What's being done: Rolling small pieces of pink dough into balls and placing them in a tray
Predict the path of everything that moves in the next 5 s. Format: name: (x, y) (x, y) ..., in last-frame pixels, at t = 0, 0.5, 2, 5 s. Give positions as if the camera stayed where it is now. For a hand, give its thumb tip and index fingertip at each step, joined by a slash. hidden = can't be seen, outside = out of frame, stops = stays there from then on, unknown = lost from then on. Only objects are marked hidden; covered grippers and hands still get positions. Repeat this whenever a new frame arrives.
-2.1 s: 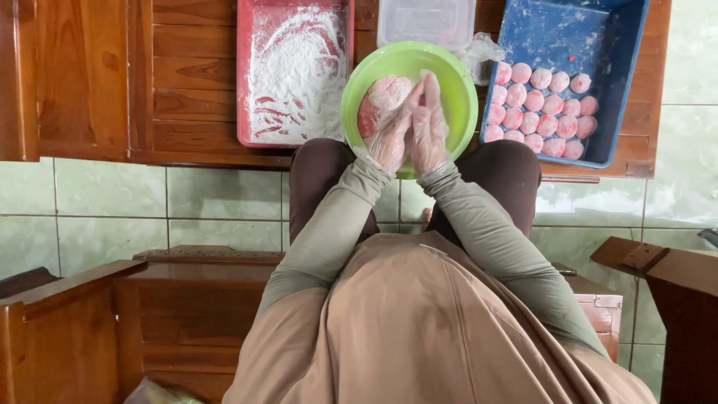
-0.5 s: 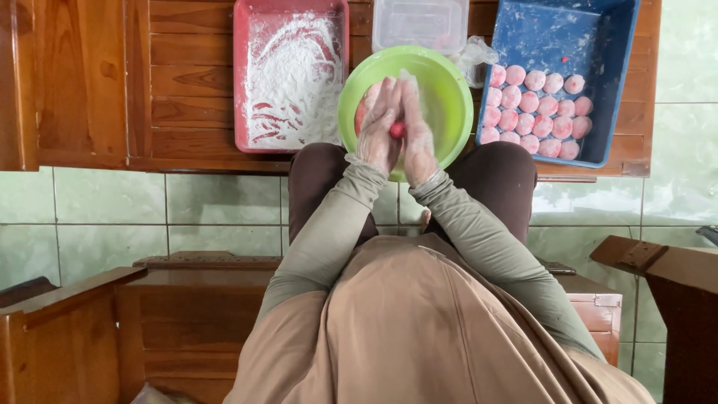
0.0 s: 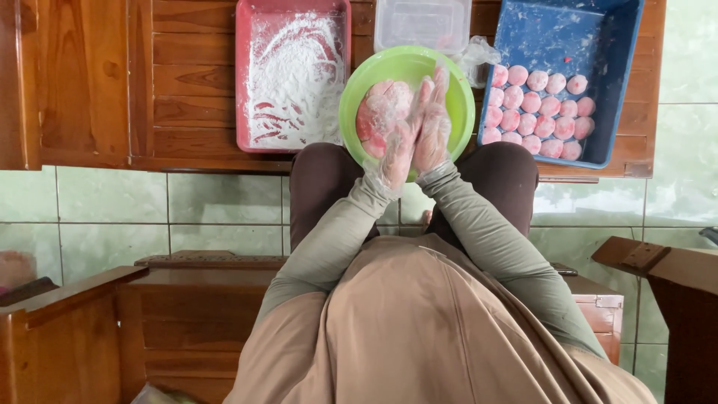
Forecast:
left hand: (385, 103)/(422, 82) (394, 111)/(417, 81) (399, 116)/(419, 86) (402, 112)/(406, 69)
right hand: (444, 112)/(439, 66) (459, 118)/(455, 74) (475, 141)/(445, 87) (436, 149)/(436, 87)

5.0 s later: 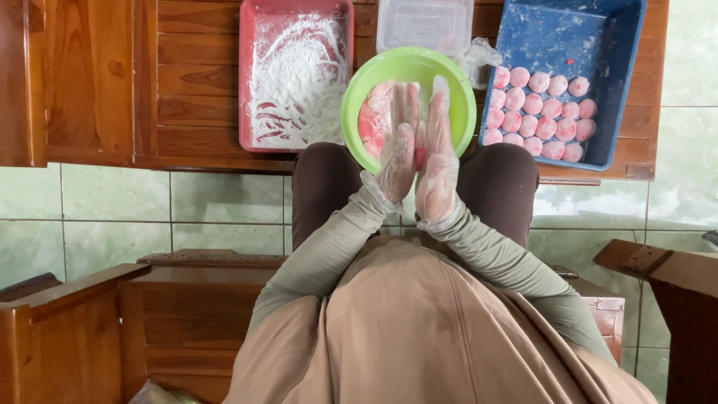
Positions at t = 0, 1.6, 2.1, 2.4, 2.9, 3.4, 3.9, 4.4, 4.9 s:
small pink dough ball: (420, 158) (429, 150) (415, 151) (412, 155) (407, 160) (402, 165) (304, 119) (310, 120) (316, 121)
left hand: (408, 116)/(412, 72) (415, 114)/(414, 76) (401, 119)/(426, 96) (391, 112)/(407, 79) (410, 108)/(430, 87) (398, 113)/(433, 110) (293, 81)/(296, 83) (293, 99)/(301, 75) (303, 123)/(296, 113)
right hand: (442, 152)/(442, 91) (455, 142)/(444, 83) (422, 145)/(436, 78) (409, 121)/(416, 79) (429, 127)/(430, 82) (455, 100)/(440, 60) (500, 107)/(472, 87) (459, 120)/(455, 105) (443, 122)/(444, 108)

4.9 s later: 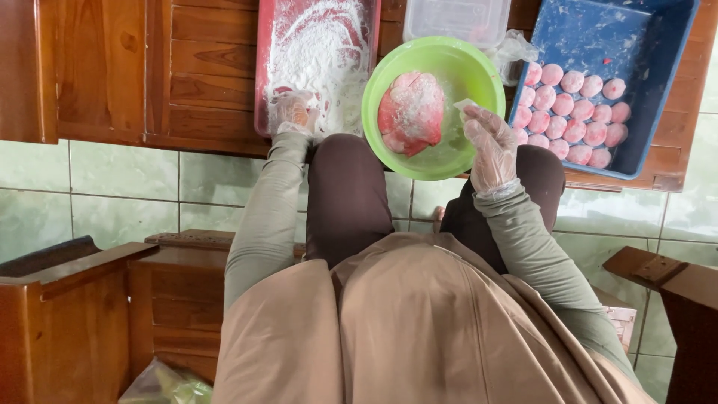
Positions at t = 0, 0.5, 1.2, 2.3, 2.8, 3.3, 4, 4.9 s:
small pink dough ball: (331, 107) (336, 108) (332, 102) hidden hidden hidden (319, 92) (322, 83)
left hand: (317, 107)/(310, 97) (341, 101)/(337, 87) (334, 90)/(330, 88) (343, 103)/(331, 99) (340, 116)/(337, 103) (333, 82)/(330, 82) (319, 80)/(324, 95) (331, 89)/(321, 65)
right hand: (468, 119)/(470, 104) (470, 121)/(471, 109) (471, 119)/(474, 110) (467, 118)/(470, 112) (466, 119)/(469, 111) (462, 119)/(465, 112) (461, 121)/(463, 113) (450, 120)/(449, 111)

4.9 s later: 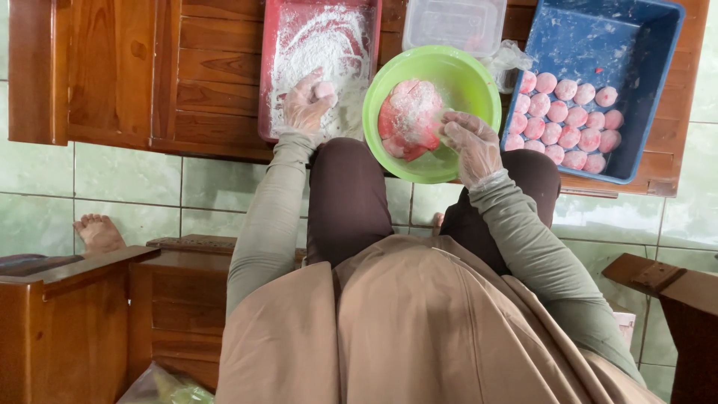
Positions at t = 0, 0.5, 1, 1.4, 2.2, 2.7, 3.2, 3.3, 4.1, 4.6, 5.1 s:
small pink dough ball: (324, 91) (431, 98) (445, 103) hidden hidden hidden hidden hidden hidden (537, 61) (537, 61)
left hand: (334, 96)/(324, 74) (435, 104)/(432, 68) (438, 96)/(439, 91) (443, 113)/(449, 112) (410, 97)/(419, 65) (400, 93)/(411, 67) (402, 87)/(414, 68) (399, 86)/(414, 69) (405, 77)/(418, 72) (415, 99)/(409, 91) (424, 148)/(426, 121)
right hand: (448, 125)/(447, 117) (421, 98)/(427, 84) (443, 100)/(451, 91) (444, 110)/(453, 77) (417, 133)/(415, 119) (518, 85)/(520, 77) (532, 60)/(532, 50) (531, 56)/(526, 57) (503, 74)/(500, 63) (416, 142)/(426, 127) (419, 137)/(419, 134)

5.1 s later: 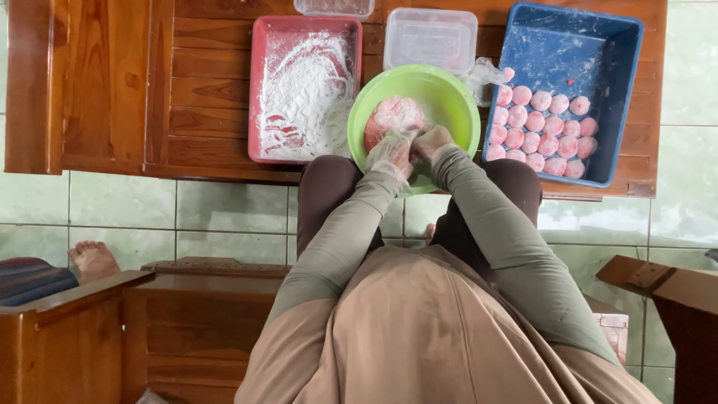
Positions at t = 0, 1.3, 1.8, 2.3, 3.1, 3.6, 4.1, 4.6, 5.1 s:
stretchy pink dough piece: hidden (404, 142) (402, 143) (401, 136) (404, 114) (415, 121) (431, 123) (425, 123) (419, 124)
left hand: (409, 161)/(409, 136) (397, 121)/(398, 125) (399, 148)/(391, 144) (408, 137)/(394, 134) (412, 125)/(408, 109) (422, 134)/(412, 129) (416, 138)/(412, 101) (413, 115)/(404, 102) (417, 126)/(415, 107)
right hand: (403, 151)/(403, 148) (393, 150)/(399, 142) (397, 148)/(401, 142) (404, 149)/(405, 152) (404, 153)/(412, 136) (409, 127)/(414, 116) (454, 101)/(462, 104) (416, 141)/(412, 107) (411, 128)/(421, 115)

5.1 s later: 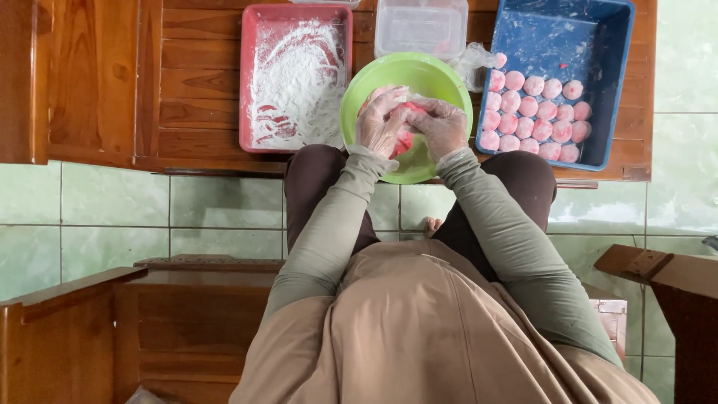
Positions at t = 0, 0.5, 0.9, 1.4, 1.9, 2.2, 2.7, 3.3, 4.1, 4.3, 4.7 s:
stretchy pink dough piece: (413, 108) (421, 99) (401, 110) (416, 114) (414, 107) (414, 103) (405, 102) (444, 115) (415, 107) (414, 107) (398, 102)
left hand: (411, 109)/(408, 90) (392, 101)/(385, 77) (412, 106)/(396, 78) (417, 110)/(416, 82) (404, 97)/(404, 89) (398, 91)/(404, 90) (407, 105)/(407, 87) (427, 144)/(426, 133) (418, 106)/(409, 101) (406, 102)/(410, 112) (368, 87)/(375, 89)
right hand: (405, 113)/(415, 100) (445, 90)/(460, 80) (417, 133)/(415, 82) (413, 115)/(412, 107) (434, 102)/(442, 100) (436, 100)/(439, 98) (420, 113)/(429, 88) (449, 90)/(452, 88) (407, 111)/(419, 94) (411, 111)/(420, 108) (415, 106)/(430, 107)

